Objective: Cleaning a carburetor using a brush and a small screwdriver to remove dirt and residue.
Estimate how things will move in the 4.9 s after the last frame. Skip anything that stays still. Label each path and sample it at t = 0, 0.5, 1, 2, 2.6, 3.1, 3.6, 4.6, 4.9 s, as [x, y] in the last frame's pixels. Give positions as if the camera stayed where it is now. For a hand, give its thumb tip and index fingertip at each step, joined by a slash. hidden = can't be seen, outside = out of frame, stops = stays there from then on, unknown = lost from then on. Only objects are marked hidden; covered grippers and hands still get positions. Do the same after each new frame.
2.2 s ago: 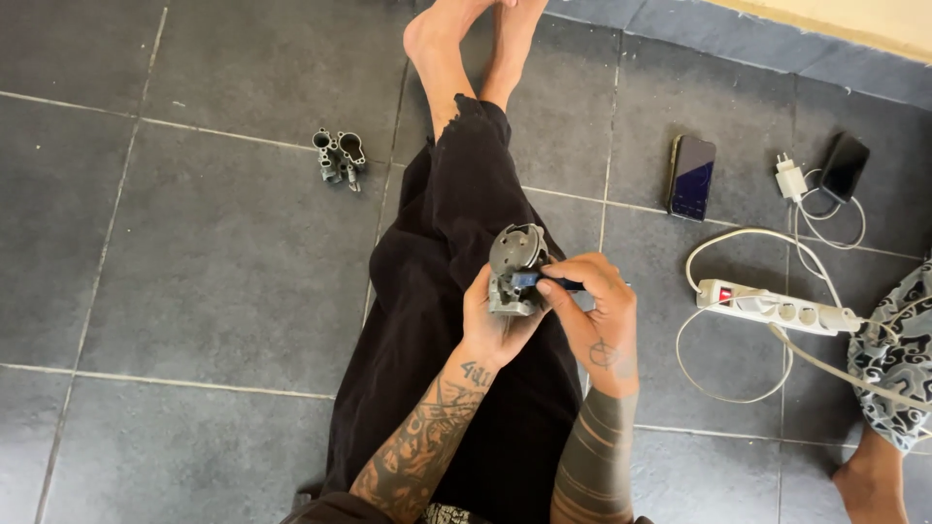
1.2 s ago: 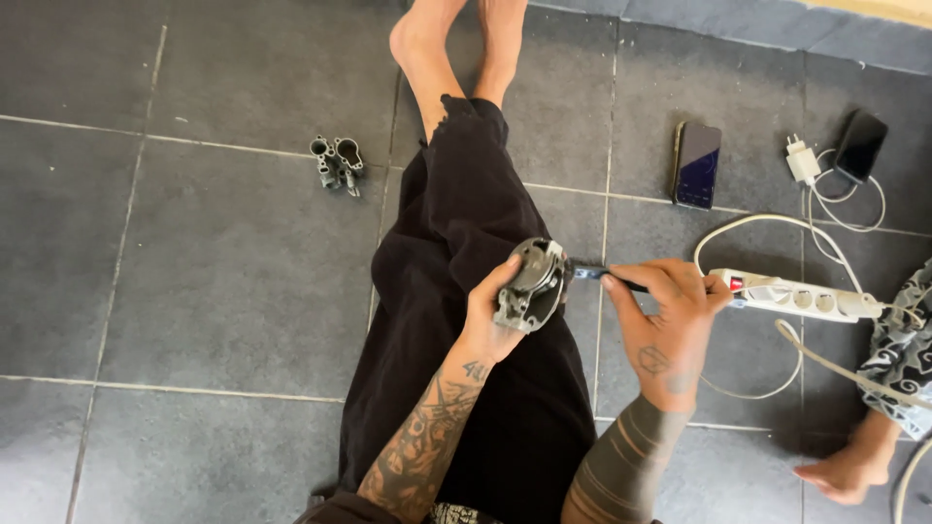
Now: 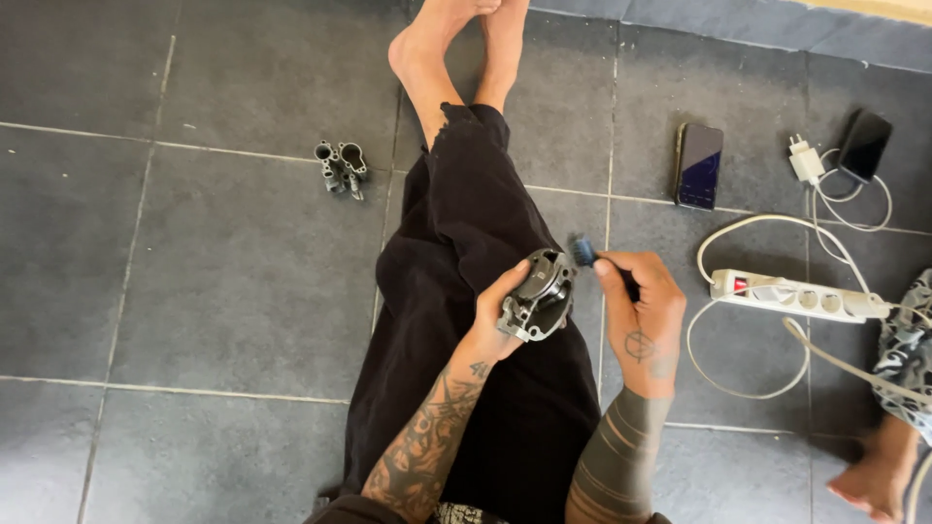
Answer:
blue cleaning brush: [617, 274] [609, 292] [632, 287] [610, 316] [613, 293] [611, 297] [620, 302] [599, 289] [581, 318]
right hand: [601, 260]/[597, 258] [594, 279]/[587, 277] [595, 279]/[596, 272] [566, 331]/[565, 314] [570, 292]/[577, 287] [583, 292]/[588, 284] [582, 306]/[581, 291] [580, 285]/[582, 262] [570, 302]/[577, 275]

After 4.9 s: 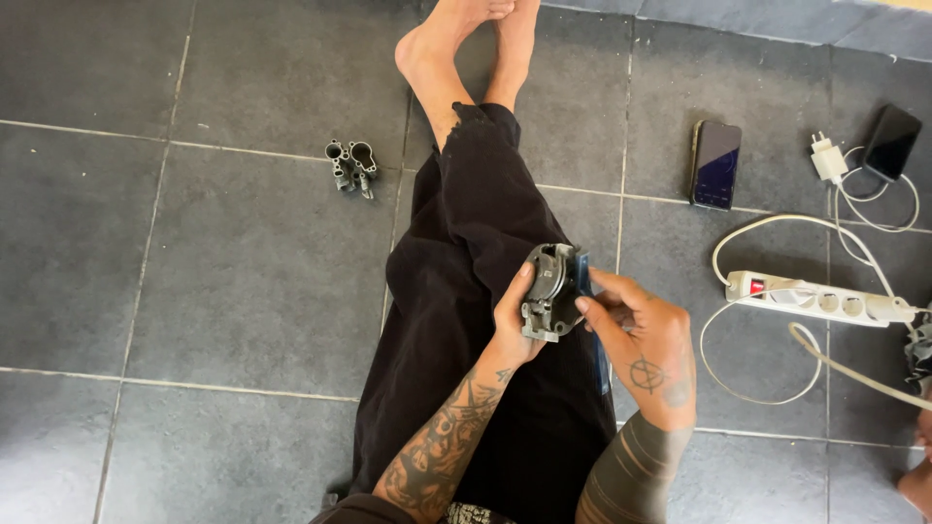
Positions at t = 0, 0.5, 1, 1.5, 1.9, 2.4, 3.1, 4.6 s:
blue cleaning brush: [593, 320] [620, 312] [599, 318] [639, 283] [629, 306] [623, 279] [626, 299] [641, 324]
left hand: [527, 261]/[560, 266] [533, 257]/[569, 262] [532, 257]/[566, 266] [520, 256]/[577, 251] [527, 251]/[578, 265] [535, 256]/[572, 270] [540, 262]/[571, 273] [542, 256]/[586, 277]
right hand: [582, 304]/[589, 276] [620, 288]/[632, 260] [591, 301]/[607, 261] [615, 280]/[624, 263] [584, 307]/[582, 303] [609, 273]/[606, 261] [601, 288]/[600, 272] [600, 310]/[597, 300]

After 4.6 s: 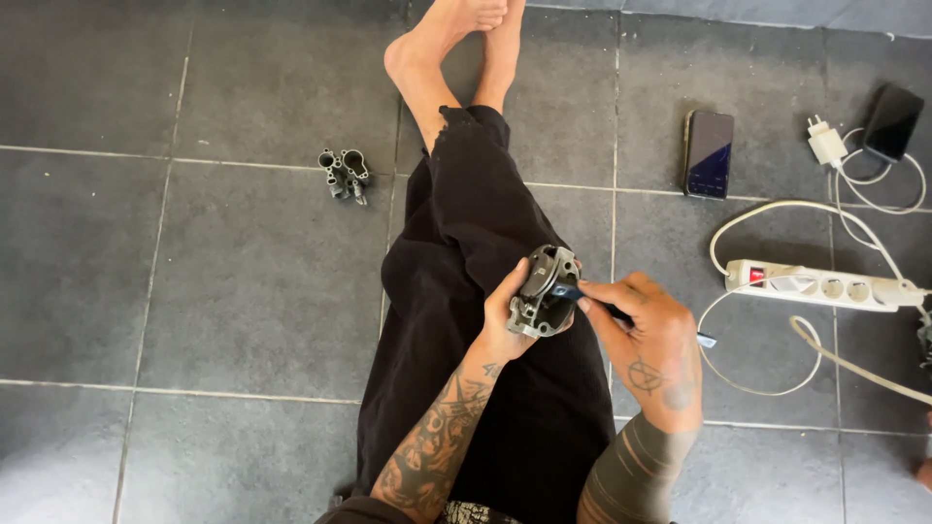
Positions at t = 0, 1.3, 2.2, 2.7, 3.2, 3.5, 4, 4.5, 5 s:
blue cleaning brush: [623, 314] [617, 337] [632, 308] [648, 292] [622, 296] [622, 295] [610, 339] [629, 329] [657, 306]
left hand: [525, 252]/[569, 271] [524, 261]/[577, 260] [520, 254]/[571, 268] [535, 266]/[571, 273] [531, 271]/[562, 256] [532, 275]/[560, 267] [521, 274]/[556, 256] [531, 266]/[583, 266] [525, 263]/[570, 260]
right hand: [583, 303]/[580, 293] [577, 338]/[568, 316] [595, 304]/[595, 289] [601, 284]/[601, 272] [600, 291]/[595, 286] [601, 281]/[592, 279] [576, 337]/[569, 336] [584, 348]/[576, 330] [606, 310]/[607, 299]

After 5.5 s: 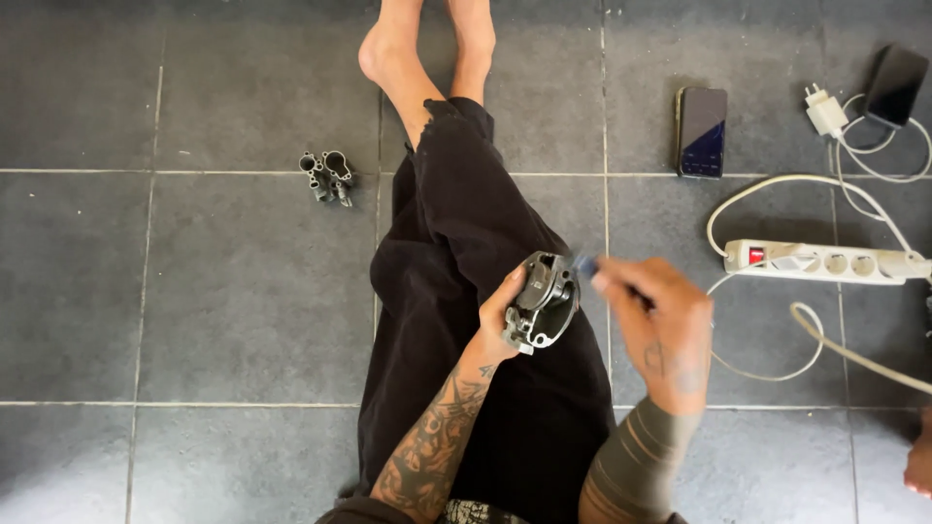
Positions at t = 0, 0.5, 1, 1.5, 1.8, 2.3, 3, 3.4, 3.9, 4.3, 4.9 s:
gray metal carburetor body: [542, 301] [527, 316] [528, 390] [481, 502] [446, 470] [429, 411] [403, 401] [422, 261] [455, 194] [446, 188] [443, 193]
blue cleaning brush: [635, 291] [593, 372] [684, 436] outside [712, 484] [690, 476] [748, 283] [597, 179] [544, 177] [510, 126] [512, 134]
left hand: [528, 264]/[559, 260] [500, 290]/[541, 272] [502, 352]/[570, 345] [468, 464]/[494, 469] [419, 432]/[469, 419] [391, 369]/[452, 374] [363, 320]/[453, 392] [390, 192]/[468, 239] [432, 147]/[483, 149] [426, 142]/[486, 159] [434, 148]/[488, 174]
right hand: [595, 282]/[597, 270] [566, 371]/[557, 352] [645, 417]/[648, 397] outside [602, 466]/[613, 463] [526, 473]/[555, 452] [566, 338]/[629, 305] [513, 221]/[557, 203] [484, 207]/[504, 200] [453, 170]/[471, 157] [461, 157]/[476, 151]

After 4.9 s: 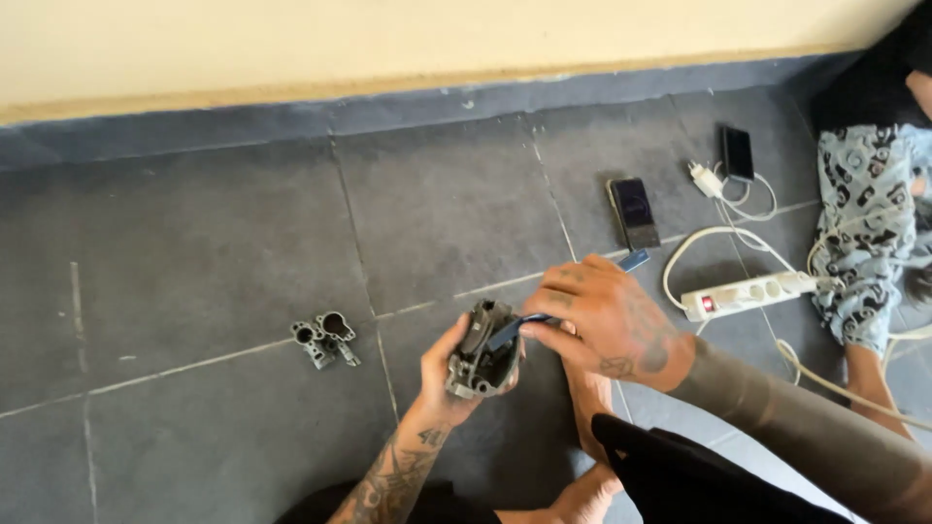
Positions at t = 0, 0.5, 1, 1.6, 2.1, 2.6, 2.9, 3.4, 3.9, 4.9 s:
gray metal carburetor body: [484, 349] [467, 334] [484, 348] [477, 358] [483, 350] [491, 339] [494, 340] [488, 337] [479, 339] [482, 340]
blue cleaning brush: [565, 301] [557, 300] [574, 299] [563, 310] [564, 319] [575, 339] [548, 340] [554, 335] [543, 345] [589, 251]
left hand: [465, 310]/[518, 320] [446, 298]/[487, 291] [466, 318]/[511, 322] [460, 325]/[504, 330] [467, 319]/[507, 327] [465, 311]/[489, 294] [474, 330]/[488, 291] [471, 330]/[489, 290] [457, 329]/[478, 291] [466, 303]/[516, 314]
right hand: [523, 329]/[532, 319] [518, 329]/[527, 322] [538, 316]/[549, 313] [527, 333]/[529, 325] [532, 335]/[531, 336] [521, 370]/[543, 336] [515, 344]/[525, 345] [525, 344]/[528, 353] [525, 346]/[516, 354] [544, 278]/[535, 289]

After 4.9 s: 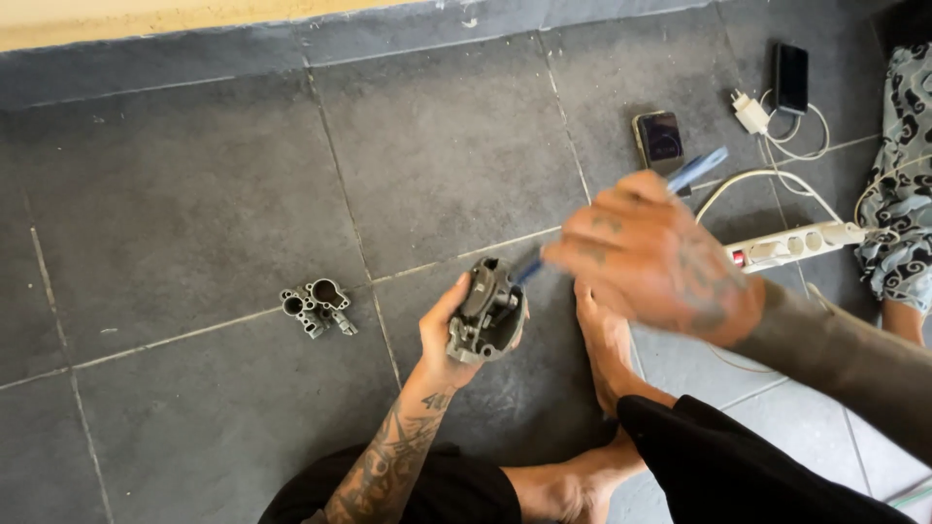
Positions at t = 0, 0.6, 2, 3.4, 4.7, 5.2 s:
gray metal carburetor body: [486, 313] [495, 319] [489, 313] [463, 302] [490, 333] [491, 322]
blue cleaning brush: [617, 215] [590, 239] [601, 258] [603, 281] [579, 252] [605, 240]
left hand: [468, 271]/[526, 282] [482, 277]/[541, 299] [460, 270]/[525, 272] [438, 270]/[493, 265] [475, 283]/[527, 294] [466, 284]/[511, 290]
right hand: [560, 248]/[549, 261] [548, 274]/[538, 278] [560, 292]/[556, 296] [552, 303]/[545, 299] [573, 274]/[543, 278] [559, 283]/[545, 291]

